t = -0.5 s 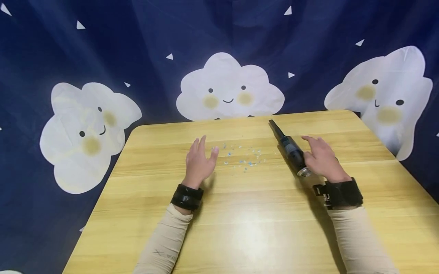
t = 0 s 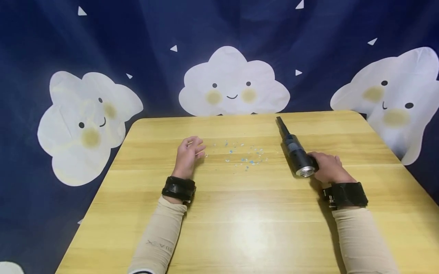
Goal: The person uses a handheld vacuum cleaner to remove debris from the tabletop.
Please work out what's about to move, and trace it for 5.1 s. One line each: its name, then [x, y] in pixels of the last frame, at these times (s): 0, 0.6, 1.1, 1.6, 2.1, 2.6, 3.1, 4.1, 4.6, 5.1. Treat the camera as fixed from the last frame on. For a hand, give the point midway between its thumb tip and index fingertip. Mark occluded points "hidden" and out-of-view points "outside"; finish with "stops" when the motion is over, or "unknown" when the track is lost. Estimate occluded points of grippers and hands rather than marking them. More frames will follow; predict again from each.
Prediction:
black handheld vacuum cleaner: [298, 156] [308, 133] [315, 119] [309, 121] [295, 124] [286, 126] [280, 128] [281, 130] [282, 131] [284, 132]
left hand: [195, 136] [192, 140] [192, 139] [192, 137] [192, 139] [193, 139] [194, 143] [196, 143] stops
right hand: [310, 165] [305, 141] [306, 125] [300, 126] [291, 126] [284, 130] [278, 132] stops

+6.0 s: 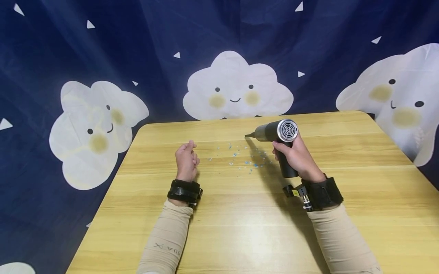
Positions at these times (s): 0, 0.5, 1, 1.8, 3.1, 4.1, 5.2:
black handheld vacuum cleaner: [276, 132] [273, 133] [274, 134] [269, 135] [261, 138] stops
left hand: [192, 143] [191, 142] [192, 142] [200, 152] [203, 169] [205, 160] [206, 160]
right hand: [276, 136] [273, 137] [273, 137] [268, 140] [261, 142] stops

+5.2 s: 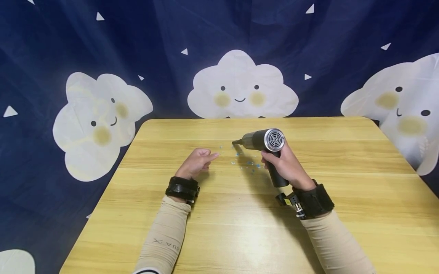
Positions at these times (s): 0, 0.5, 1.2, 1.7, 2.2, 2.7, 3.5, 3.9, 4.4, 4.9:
black handheld vacuum cleaner: [263, 141] [263, 140] [267, 138] [264, 139] [260, 142] [257, 143] stops
right hand: [263, 145] [264, 144] [268, 142] [264, 142] [260, 144] [257, 147] stops

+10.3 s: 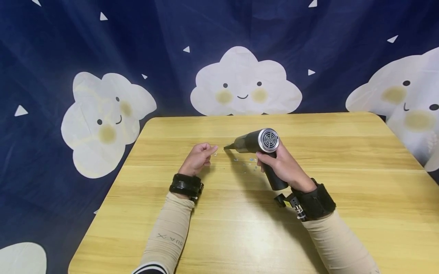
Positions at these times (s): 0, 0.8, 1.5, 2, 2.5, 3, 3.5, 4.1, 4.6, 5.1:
black handheld vacuum cleaner: [257, 142] [255, 144] [254, 145] [253, 145] [254, 145] [259, 141] [251, 146] stops
right hand: [257, 146] [255, 148] [254, 149] [254, 149] [253, 149] [258, 146] [251, 152] stops

